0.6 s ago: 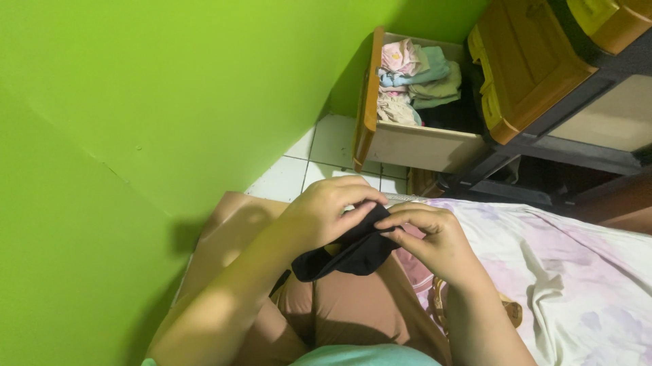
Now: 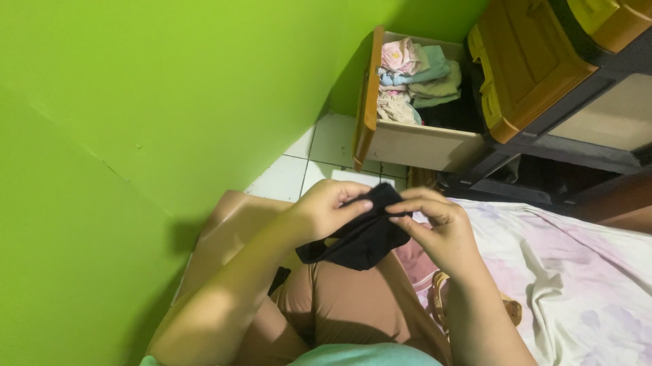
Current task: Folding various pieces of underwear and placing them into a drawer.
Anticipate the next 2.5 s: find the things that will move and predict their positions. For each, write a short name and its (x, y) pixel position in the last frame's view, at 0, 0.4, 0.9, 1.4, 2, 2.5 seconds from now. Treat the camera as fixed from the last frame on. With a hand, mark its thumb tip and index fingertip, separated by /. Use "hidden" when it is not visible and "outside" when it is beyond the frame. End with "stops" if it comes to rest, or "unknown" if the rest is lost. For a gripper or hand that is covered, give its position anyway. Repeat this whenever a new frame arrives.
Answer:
black underwear: (359, 234) (380, 222) (385, 236) (350, 170) (380, 198) (369, 192)
left hand: (371, 207)/(381, 191) (380, 233)/(388, 208) (356, 200)/(382, 211) (323, 152)/(359, 150) (349, 182)/(364, 182) (343, 179)/(356, 180)
right hand: (396, 222)/(390, 209) (412, 201)/(409, 188) (386, 164)/(387, 146) (355, 208)/(399, 162) (405, 183)/(394, 168) (435, 210)/(403, 192)

